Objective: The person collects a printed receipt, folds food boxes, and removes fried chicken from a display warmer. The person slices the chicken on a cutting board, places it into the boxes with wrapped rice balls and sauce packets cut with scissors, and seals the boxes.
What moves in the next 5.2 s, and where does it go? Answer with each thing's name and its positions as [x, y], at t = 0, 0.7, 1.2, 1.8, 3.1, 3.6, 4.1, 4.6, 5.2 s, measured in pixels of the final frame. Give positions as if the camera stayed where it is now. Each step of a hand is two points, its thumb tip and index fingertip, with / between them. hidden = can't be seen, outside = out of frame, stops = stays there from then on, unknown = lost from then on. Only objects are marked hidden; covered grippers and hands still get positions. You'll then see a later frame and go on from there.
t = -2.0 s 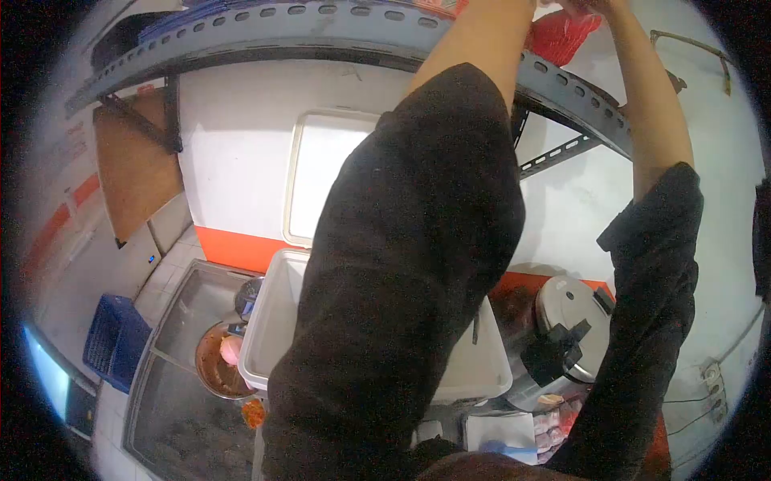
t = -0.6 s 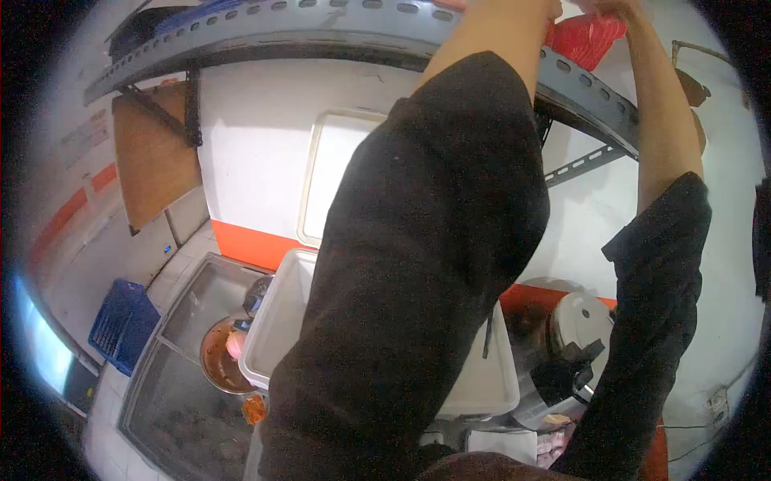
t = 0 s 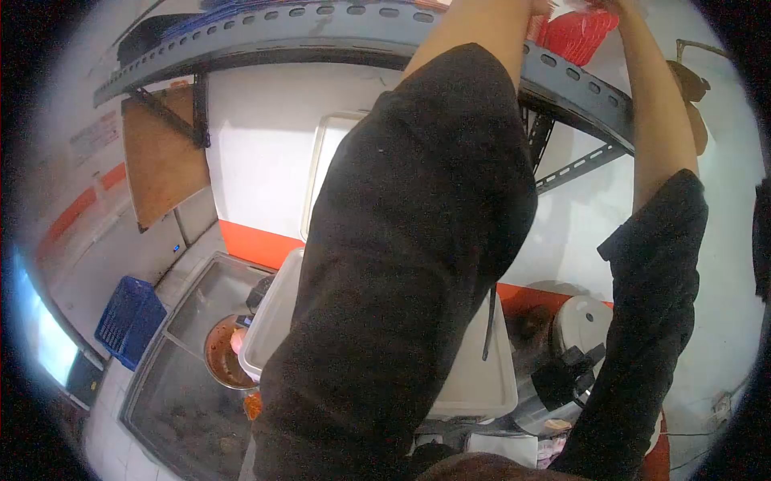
left hand: [542, 6]/outside outside unknown

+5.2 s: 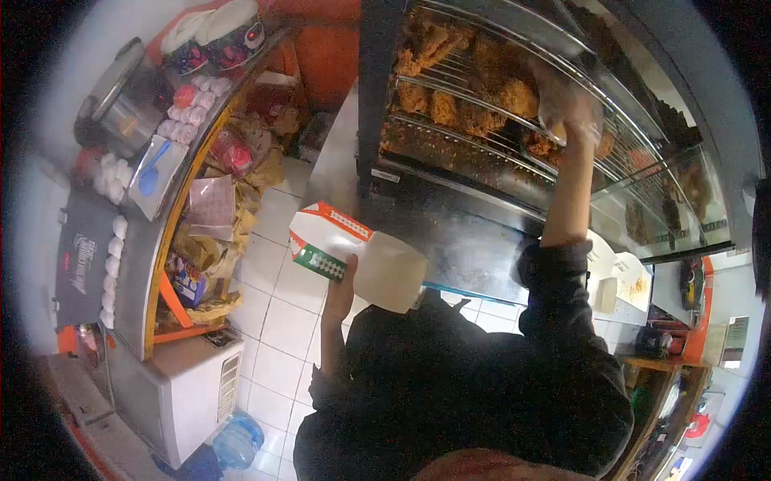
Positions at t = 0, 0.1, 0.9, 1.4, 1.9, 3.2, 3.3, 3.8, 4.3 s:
orange and green paper food box: [359, 256] [357, 255] [427, 201] [452, 195] [480, 226] [639, 192] [639, 186] stops
craggy fried chicken piece: hidden hidden [524, 88] [519, 210] [507, 259] [639, 202] [639, 195] stops
sliding glass warmer door: [651, 204] [651, 204] [651, 204] [651, 204] [651, 204] hidden hidden [594, 62] [354, 23]
left hand: [354, 255]/[353, 249] [352, 252]/[352, 246] [424, 204]/[423, 200] [455, 198]/[450, 191] [480, 220]/[486, 215] [575, 170]/[563, 165] [581, 134]/[566, 111] [552, 58]/[519, 27] [348, 9]/outside
right hand: [522, 70]/[554, 56] [518, 62]/[545, 46] [535, 72]/[560, 83] [531, 226]/[545, 196] [596, 280]/[604, 253] [640, 203]/[644, 204] [635, 194]/[641, 194] [666, 149]/[673, 147] [656, 139]/[658, 134]

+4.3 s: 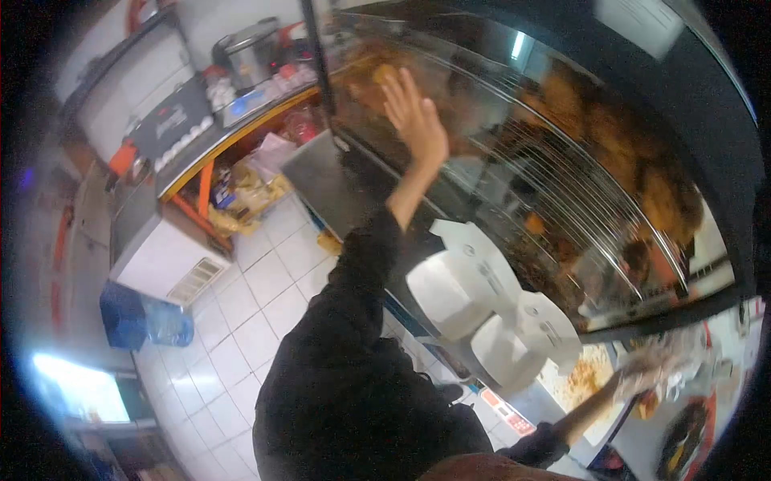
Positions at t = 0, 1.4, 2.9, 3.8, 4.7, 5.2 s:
flat breaded chicken cutlet: hidden [669, 198] [594, 384] stops
blue kitchen knife: [614, 362] [614, 362] [614, 362] [593, 383] [579, 391] [599, 386]
sliding glass warmer door: [428, 120] [451, 117] stops
left hand: [441, 104]/[413, 75] [502, 355]/[505, 354] [558, 379]/[564, 373] [595, 382]/[607, 364] [584, 392]/[594, 371] [602, 377]/[612, 360]
right hand: [676, 358]/[686, 353] [654, 211]/[684, 209] [617, 385]/[633, 380] [593, 414]/[603, 388] [576, 417]/[589, 397] [599, 412]/[611, 388]

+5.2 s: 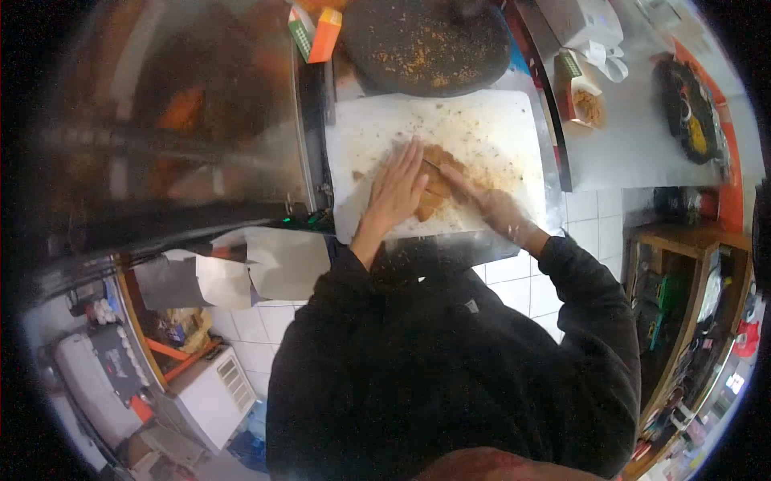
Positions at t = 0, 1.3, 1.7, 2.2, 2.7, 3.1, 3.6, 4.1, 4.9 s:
flat breaded chicken cutlet: [435, 180] [428, 169] [408, 193] [305, 260] stops
blue kitchen knife: [446, 174] [459, 142] stops
left hand: [424, 171]/[419, 138] [207, 352]/[195, 291] [125, 265]/[90, 283] [120, 253]/[86, 275] [129, 306]/[111, 308] [134, 317]/[122, 312] [144, 316]/[135, 308] [114, 317]/[105, 313] [132, 314]/[125, 305]
right hand: [483, 201]/[456, 169] [421, 189]/[426, 149] [362, 213]/[374, 182] [193, 307]/[164, 293] [60, 259]/[45, 247] [53, 277]/[40, 252] unknown

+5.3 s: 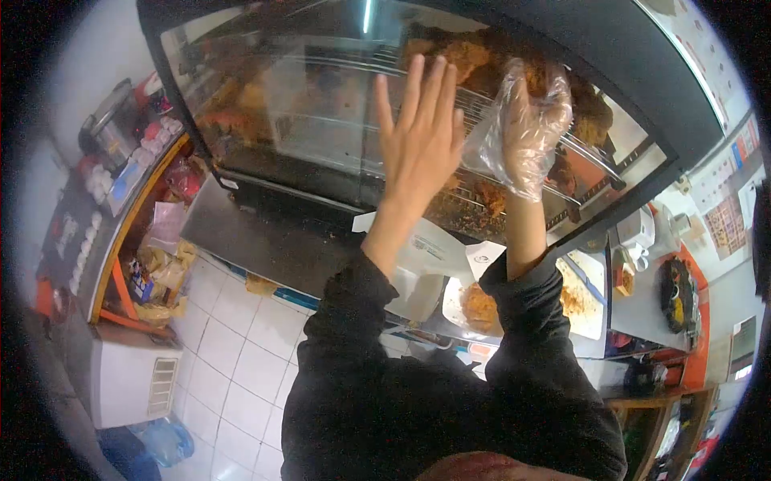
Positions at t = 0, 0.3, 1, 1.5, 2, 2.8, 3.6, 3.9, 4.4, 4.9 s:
flat breaded chicken cutlet: [532, 76] [558, 81] [585, 288] [599, 279] [590, 280] [599, 280] [590, 280] [597, 279] [609, 281] [573, 287]
blue kitchen knife: [584, 279] [584, 279] [584, 279] [580, 271] [571, 293] [573, 298] [570, 288] [574, 281] [577, 266] [582, 267]
left hand: [457, 117]/[452, 75] [458, 102]/[451, 73] [535, 146]/[518, 102] [587, 285]/[587, 275] [571, 289]/[573, 268] [580, 295]/[581, 270] [575, 282]/[575, 263] [582, 277]/[581, 256] [609, 271]/[603, 248] [544, 343]/[526, 327]
right hand: [515, 76]/[546, 77] [567, 103]/[587, 99] [573, 309]/[582, 298] [592, 290]/[588, 277] [588, 312]/[581, 292] [590, 318]/[584, 297] [586, 307]/[580, 298] [592, 304]/[590, 303] [592, 285]/[588, 281] [565, 294]/[568, 282]

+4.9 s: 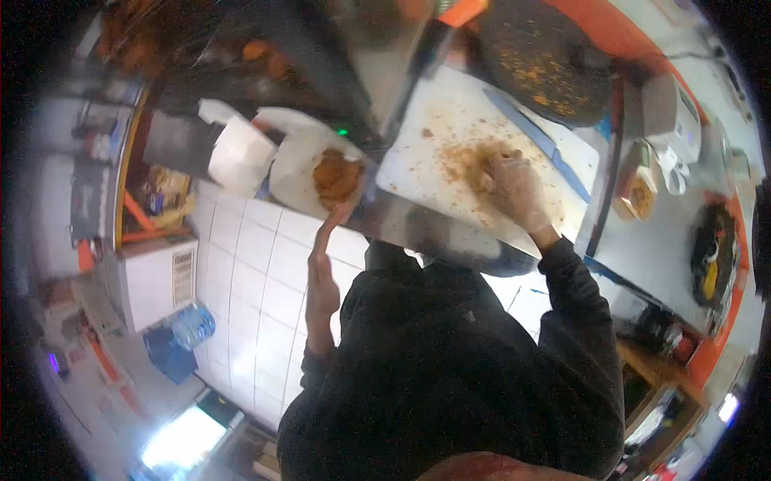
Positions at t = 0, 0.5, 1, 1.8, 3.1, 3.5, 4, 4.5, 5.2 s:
flat breaded chicken cutlet: [489, 170] [334, 191] [232, 174] [252, 165] [252, 165] [252, 165] [252, 165] [252, 165] hidden
sliding glass warmer door: hidden hidden hidden [125, 77] [103, 85] [106, 85] [101, 119] [95, 131] hidden
left hand: [315, 254]/[331, 220] [203, 238]/[225, 211] [141, 170]/[140, 152] [113, 83]/[102, 94] [105, 120]/[100, 107] [129, 117]/[122, 101] [147, 145]/[139, 128] [112, 243]/[112, 238] [108, 206]/[109, 204]
right hand: [484, 179]/[497, 161] [321, 203]/[334, 180] [218, 189]/[216, 141] [445, 43]/[493, 35] [152, 97]/[155, 75] [172, 81]/[174, 77] [146, 62]/[149, 34] [120, 85]/[108, 79] [88, 136]/[88, 134]

